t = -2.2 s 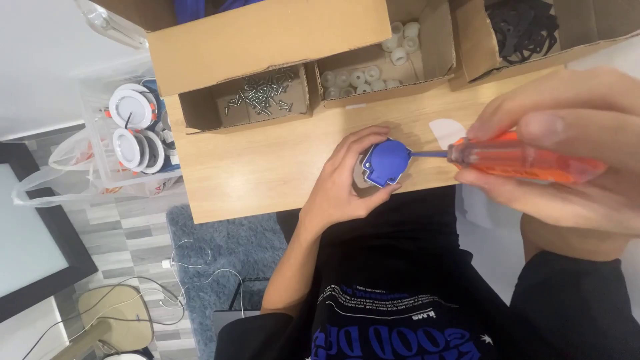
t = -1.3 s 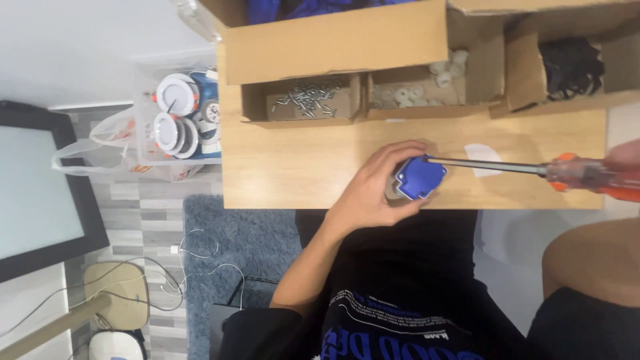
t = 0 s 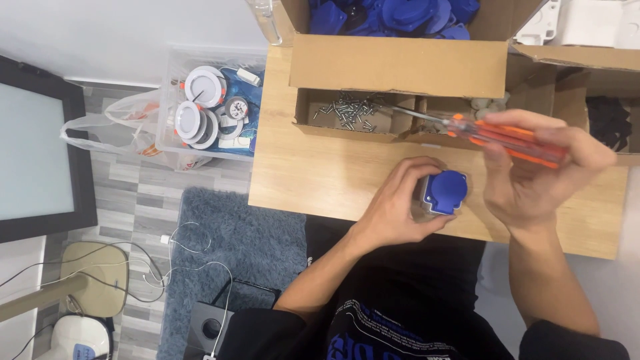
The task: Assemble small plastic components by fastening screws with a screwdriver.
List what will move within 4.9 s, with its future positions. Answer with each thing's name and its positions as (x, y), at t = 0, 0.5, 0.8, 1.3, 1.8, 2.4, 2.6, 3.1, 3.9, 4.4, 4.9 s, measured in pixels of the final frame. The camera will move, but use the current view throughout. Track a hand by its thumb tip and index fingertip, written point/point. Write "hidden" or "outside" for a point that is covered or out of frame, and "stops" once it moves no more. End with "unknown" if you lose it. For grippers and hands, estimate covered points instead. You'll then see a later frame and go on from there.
orange-handled screwdriver: (466, 128) (560, 196) (542, 222) (539, 235) (542, 235) (542, 238) (546, 242) (574, 240) (570, 206) (558, 200) (558, 199)
small silver screw: hidden (408, 141) (399, 183) (406, 203) (408, 206) (411, 210) (417, 218) (462, 237) (476, 199) (481, 199) (491, 197)
left hand: (455, 220)/(441, 172) (401, 187)/(394, 165) (403, 192)/(406, 173) (407, 205)/(408, 202) (407, 210)/(409, 205) (406, 213)/(409, 210) (414, 222)/(418, 223) (442, 219)/(454, 176) (454, 229)/(443, 183) stops
right hand: (495, 141)/(546, 136) outside/(622, 199) (615, 243)/outside (612, 252)/outside (617, 252)/outside (610, 262)/outside (614, 264)/outside (626, 248)/(603, 210) (636, 219)/(611, 168) (537, 201)/(614, 171) (537, 225)/(584, 157)

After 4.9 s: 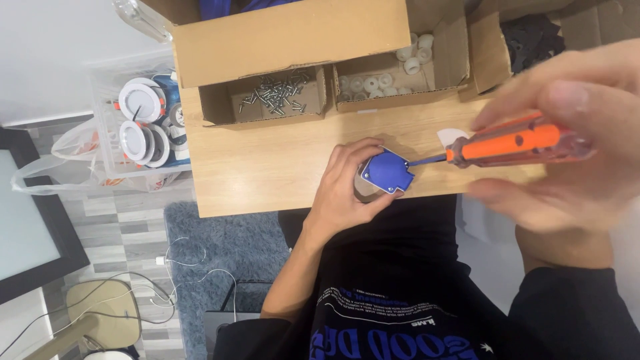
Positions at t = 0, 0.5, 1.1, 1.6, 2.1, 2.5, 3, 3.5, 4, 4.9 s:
orange-handled screwdriver: (472, 151) (479, 158) (479, 154) (479, 163) (482, 161) (483, 170) (477, 170) stops
right hand: (458, 183)/(487, 99) (472, 182)/(484, 134) (496, 162)/(487, 142) (475, 175)/(529, 118) (513, 176)/(507, 127) (497, 203)/(486, 144) (509, 191)/(463, 137) (473, 195)/(483, 148) (453, 202)/(517, 136) (436, 176)/(514, 121)

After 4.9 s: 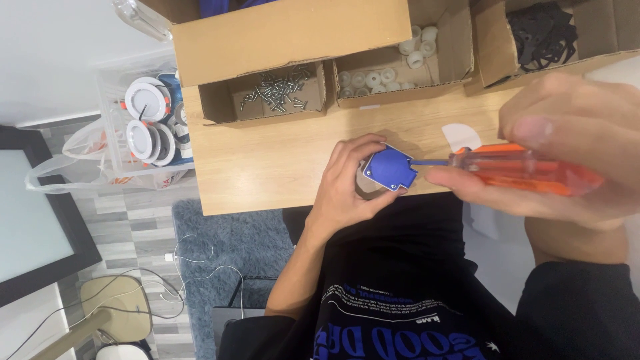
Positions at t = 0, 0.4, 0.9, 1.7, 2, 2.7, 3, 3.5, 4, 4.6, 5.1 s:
orange-handled screwdriver: (475, 165) (467, 164) (464, 166) (463, 167) (461, 162) (466, 112) (425, 117) (406, 122) stops
left hand: (407, 192)/(383, 147) (407, 191)/(384, 146) (406, 191)/(383, 145) (407, 189)/(383, 145) (410, 186)/(382, 146) (405, 197)/(375, 150) (397, 192)/(370, 145) (393, 190)/(369, 146) (391, 194)/(370, 151) (393, 200)/(368, 138) (385, 195)/(375, 151)
right hand: (437, 171)/(517, 113) (480, 169)/(482, 152) (455, 189)/(491, 165) (494, 169)/(461, 157) (479, 185)/(477, 170) (518, 111)/(581, 85) (461, 126)/(489, 104) (441, 130)/(439, 125) (429, 162)/(423, 133) (404, 183)/(402, 142) (408, 184)/(397, 137)

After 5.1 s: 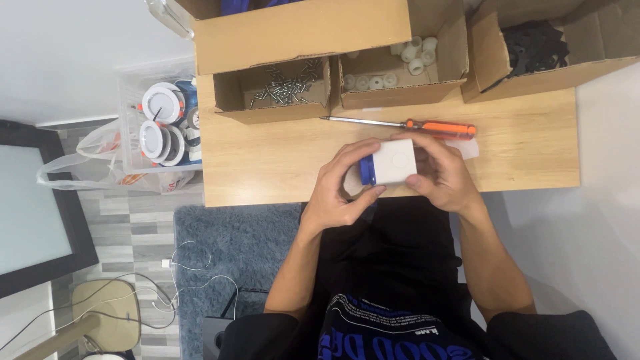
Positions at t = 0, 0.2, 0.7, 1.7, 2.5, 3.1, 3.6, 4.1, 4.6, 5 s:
white socket box with blue lid: (388, 163) (387, 168) (387, 171) (384, 171) (383, 171) (386, 168) (383, 164) (388, 166) (380, 165) (367, 171)
left hand: (384, 187)/(376, 142) (390, 194)/(373, 132) (393, 200)/(378, 148) (385, 188)/(374, 140) (389, 195)/(369, 135) (388, 189)/(374, 140) (389, 189)/(373, 138) (392, 195)/(371, 136) (386, 185)/(374, 139) (375, 194)/(358, 150)
right hand: (407, 179)/(398, 135) (399, 189)/(397, 140) (426, 188)/(399, 129) (398, 191)/(397, 157) (399, 195)/(399, 141) (402, 187)/(400, 138) (402, 193)/(402, 128) (400, 189)/(408, 140) (387, 191)/(393, 145) (402, 181)/(402, 141)

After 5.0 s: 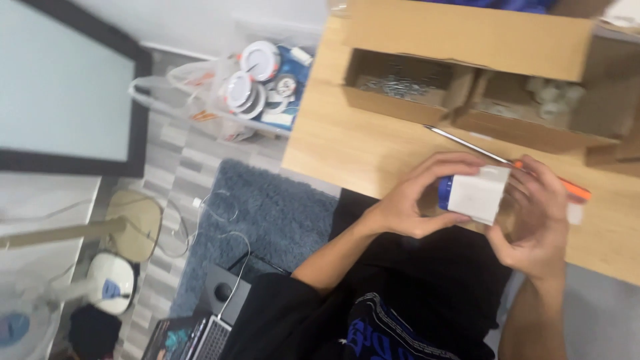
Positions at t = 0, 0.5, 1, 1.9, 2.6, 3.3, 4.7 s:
white socket box with blue lid: (472, 194) (287, 84) (277, 94) hidden hidden hidden hidden
blue socket cover with black core: hidden hidden hidden hidden hidden (486, 166) (477, 205)
left hand: (469, 219)/(474, 171) (288, 102)/(268, 72) (289, 101)/(270, 89) outside outside (511, 191)/(488, 152) (477, 233)/(485, 195)
right hand: (489, 217)/(516, 179) (482, 206)/(499, 180) (470, 206)/(477, 184) (475, 211)/(474, 196) outside outside outside

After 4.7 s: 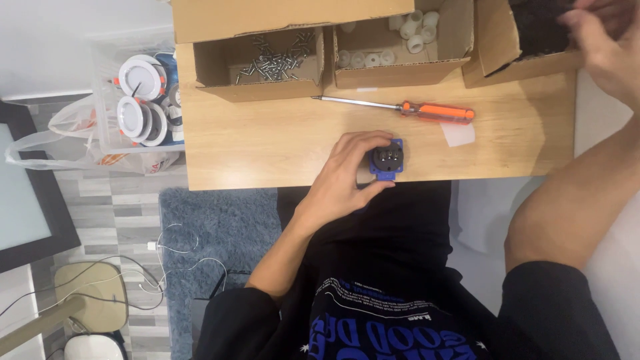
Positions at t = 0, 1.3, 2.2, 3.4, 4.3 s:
black rubber gasket: hidden (408, 160) (394, 149) stops
left hand: (396, 186)/(389, 146) (385, 167)/(392, 164) (379, 154)/(387, 155) (377, 156)/(382, 158) (379, 163)/(384, 164)
right hand: (571, 10)/(574, 14) (419, 166)/(420, 157) (405, 151)/(408, 152) (401, 149)/(404, 147) (408, 157)/(405, 161)

